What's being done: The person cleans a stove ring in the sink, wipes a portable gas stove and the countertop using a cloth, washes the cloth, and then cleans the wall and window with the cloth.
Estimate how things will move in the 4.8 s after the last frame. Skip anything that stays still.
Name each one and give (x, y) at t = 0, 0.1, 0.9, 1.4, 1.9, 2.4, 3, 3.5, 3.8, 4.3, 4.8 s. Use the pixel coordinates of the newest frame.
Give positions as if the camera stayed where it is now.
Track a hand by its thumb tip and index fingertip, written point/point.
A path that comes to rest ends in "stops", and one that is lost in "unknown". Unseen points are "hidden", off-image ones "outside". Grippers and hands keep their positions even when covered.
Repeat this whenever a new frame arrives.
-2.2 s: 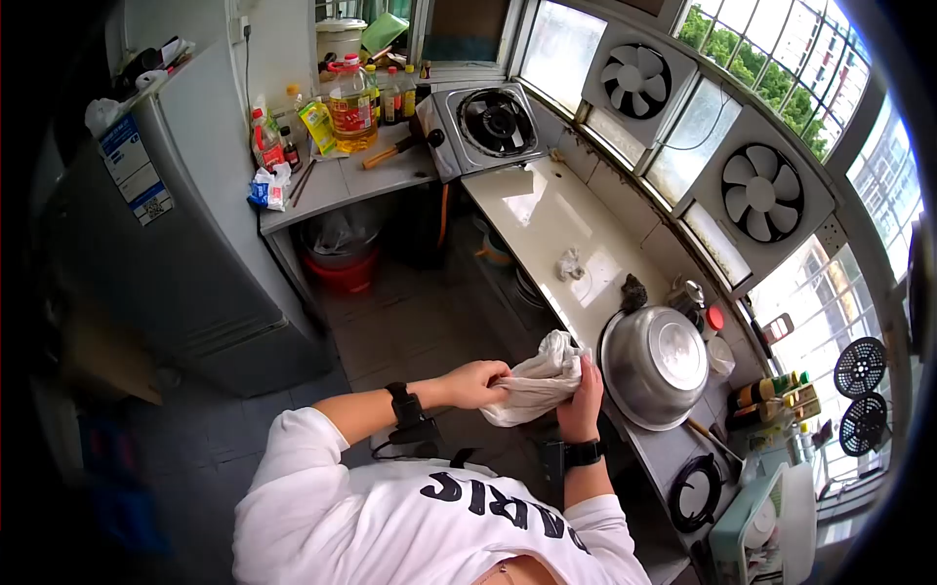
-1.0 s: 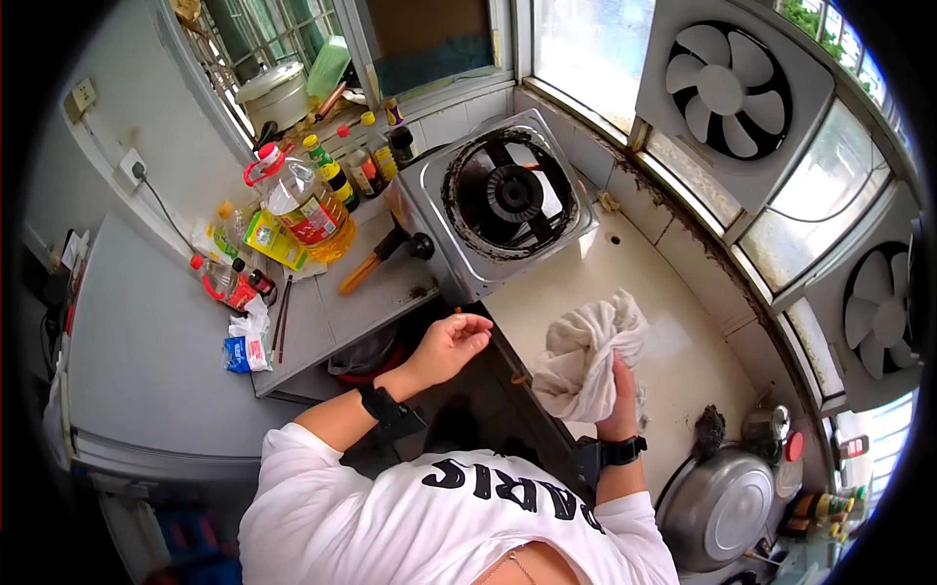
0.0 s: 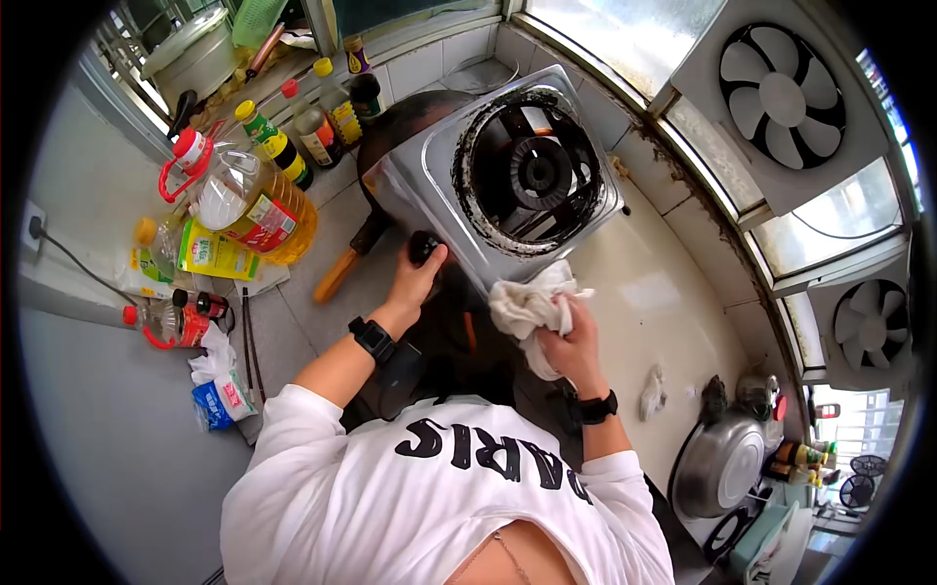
white cleaning cloth: (534, 307) (571, 264) (627, 241) (638, 219) (648, 208) (608, 184) (610, 186) (555, 82) (594, 135) (593, 93) (550, 84)
right hand: (541, 323)/(545, 298) (562, 289)/(572, 266) (631, 259)/(648, 223) (631, 221)/(630, 201) (657, 213)/(657, 194) (628, 190)/(623, 173) (616, 199)/(612, 177) (565, 98)/(551, 75) (608, 160)/(598, 141) (595, 81)/(590, 58) (551, 80)/(549, 59)

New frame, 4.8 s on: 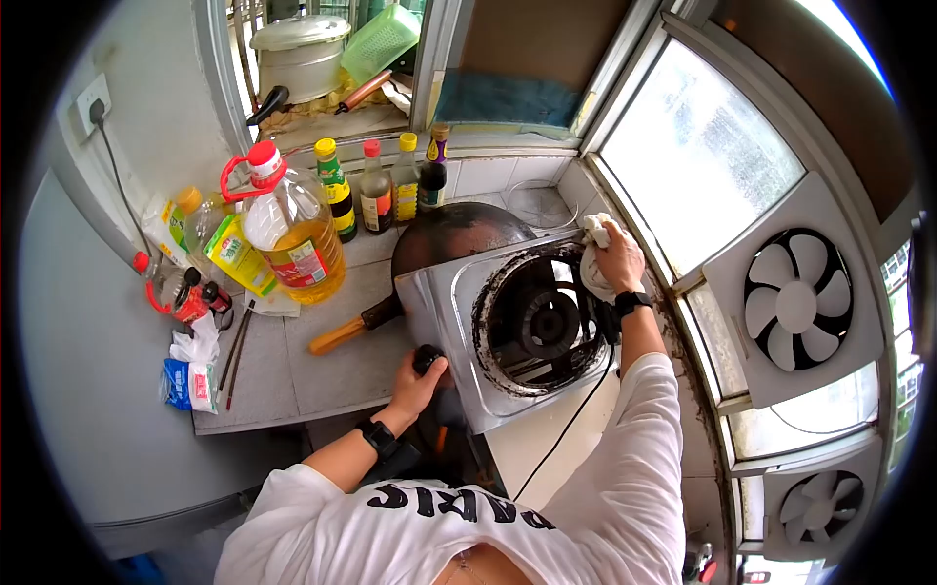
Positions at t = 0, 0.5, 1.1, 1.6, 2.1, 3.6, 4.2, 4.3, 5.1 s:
white cleaning cloth: (596, 246) (493, 252) (429, 264) (453, 325) (478, 417) (539, 430) (532, 422) (537, 420) (485, 397)
portable steel gas stove: (515, 328) (507, 330) (495, 323) (497, 329) (499, 338) (531, 331) (549, 323) (555, 323) (515, 287)
left hand: (442, 355)/(432, 352) (442, 354)/(428, 349) (443, 363)/(429, 355) (434, 359)/(433, 344) (433, 358)/(439, 349) (462, 364)/(454, 358) (504, 338)/(478, 321) (510, 334)/(484, 313) (382, 255)/(392, 259)
right hand: (598, 243)/(604, 221) (466, 280)/(448, 265) (400, 292)/(399, 288) (453, 385)/(431, 361) (479, 444)/(474, 417) (565, 411)/(559, 401) (579, 384)/(552, 371) (584, 382)/(558, 371) (501, 370)/(499, 345)

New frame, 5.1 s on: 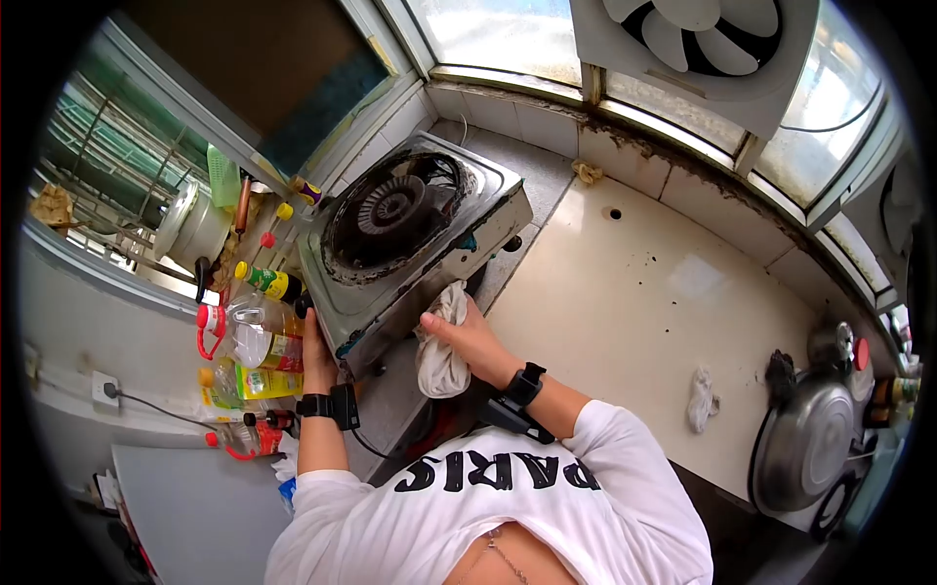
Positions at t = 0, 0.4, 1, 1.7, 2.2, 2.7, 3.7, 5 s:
white cleaning cloth: (442, 348) (443, 365) (464, 362) (491, 324) (539, 291) (530, 291) (556, 203) (563, 230)
portable steel gas stove: (410, 238) (406, 255) (402, 246) (367, 244) (355, 258) (370, 256) (400, 219) (381, 236)
left hand: (306, 306)/(327, 298) (331, 331)/(311, 316) (400, 336)/(390, 284) (355, 324)/(348, 273) (367, 325)/(355, 280) (396, 321)/(384, 280) (394, 314)/(379, 276) (405, 316)/(389, 277)
right hand: (422, 319)/(430, 294) (427, 327)/(444, 306) (436, 349)/(452, 309) (483, 352)/(467, 333) (553, 275)/(547, 258) (533, 308)/(521, 291) (514, 202)/(507, 183) (564, 209)/(550, 184)

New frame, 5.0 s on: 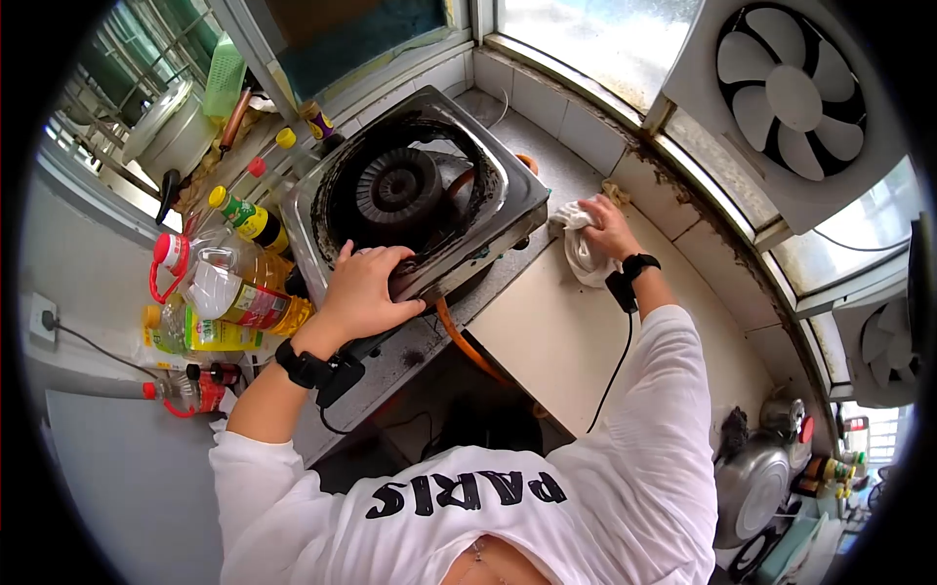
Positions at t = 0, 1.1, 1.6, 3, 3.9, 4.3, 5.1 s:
white cleaning cloth: (580, 243) (564, 370) (640, 448) (699, 416) (715, 452) (713, 433) (591, 411)
portable steel gas stove: (414, 205) (418, 216) (423, 220) (430, 234) (426, 241) stops
left hand: (416, 304)/(405, 253) (444, 315)/(439, 271) (441, 324)/(442, 279) (469, 352)/(470, 300) (647, 456)/(666, 421) (710, 448)/(721, 390) (573, 409)/(567, 362)
right hand: (586, 223)/(581, 194) (575, 375)/(559, 361) (640, 458)/(638, 441) (713, 411)/(726, 391) (723, 454)/(749, 421) (738, 459)/(749, 412) (614, 420)/(615, 397)

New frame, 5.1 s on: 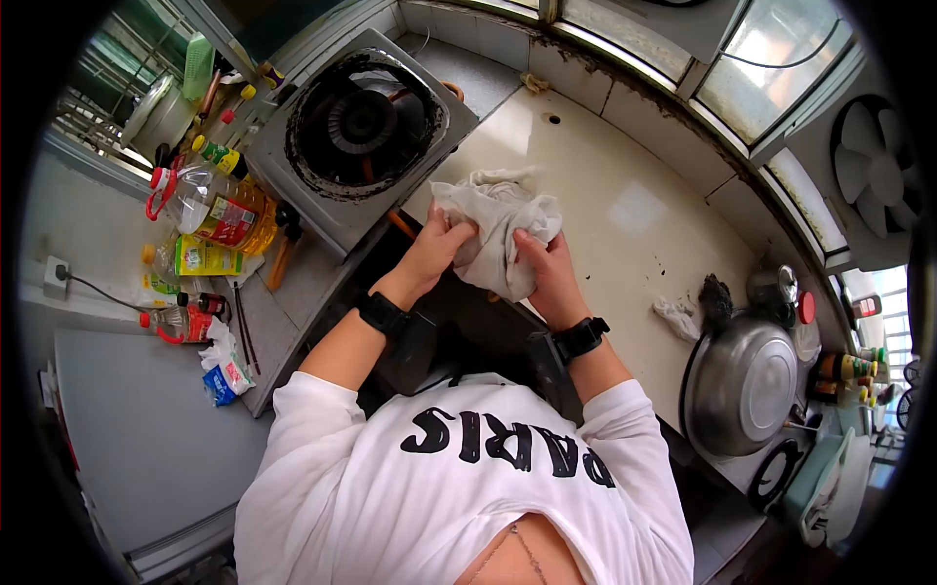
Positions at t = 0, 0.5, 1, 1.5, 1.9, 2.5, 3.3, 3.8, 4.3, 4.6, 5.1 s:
white cleaning cloth: (498, 227) (468, 228) (581, 270) (485, 191) (622, 191) (545, 107) (630, 130) (564, 64) outside outside outside
left hand: (475, 222)/(469, 186) (471, 240)/(458, 208) (574, 280)/(573, 248) (492, 191)/(478, 181) (621, 207)/(608, 188) (556, 102)/(541, 102) (633, 122)/(630, 124) (568, 33)/(571, 44) outside outside outside
right hand: (519, 227)/(523, 212) (475, 247)/(474, 219) (660, 360)/(657, 348) (670, 369)/(666, 360) (661, 371)/(658, 364) (689, 362)/(688, 356) (666, 300)/(665, 296) (647, 280)/(647, 275) (653, 292)/(654, 289) (645, 290)/(645, 287) (669, 292)/(669, 286)

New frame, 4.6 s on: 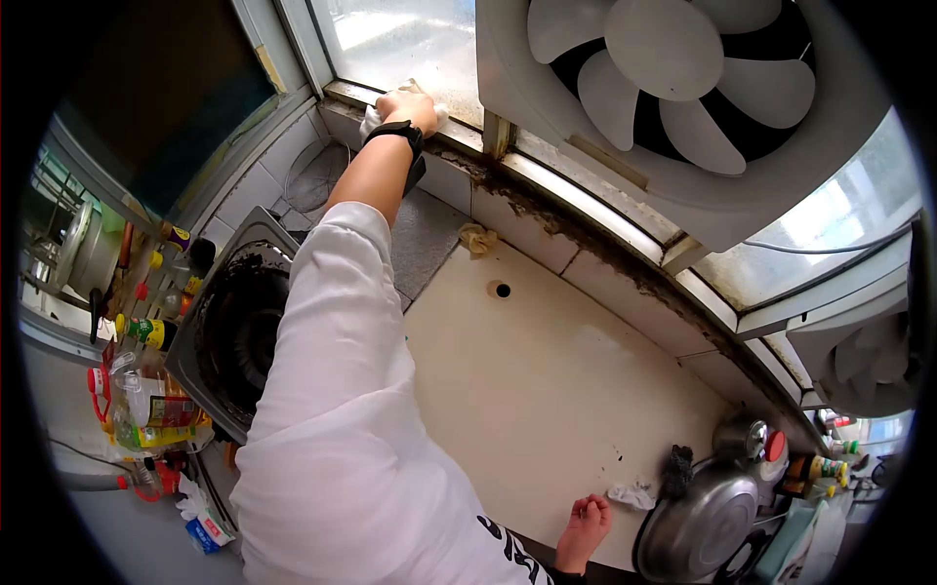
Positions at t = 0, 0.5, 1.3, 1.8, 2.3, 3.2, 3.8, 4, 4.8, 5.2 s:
white cleaning cloth: (410, 111) (415, 140) (539, 247) (537, 233) (500, 198) (550, 251) (582, 276) (516, 231) (571, 272) (574, 269)
left hand: (423, 116)/(426, 105) (416, 115)/(430, 120) (563, 242)/(537, 220) (548, 245)/(523, 218) (513, 211)/(485, 190) (554, 266)/(540, 240) (589, 292)/(562, 256) (542, 243)/(511, 216) (575, 275)/(544, 251) (578, 277)/(547, 250)
right hand: (593, 500)/(594, 496) (618, 502)/(619, 496) (616, 547)/(615, 546) (596, 536)/(605, 536) stops

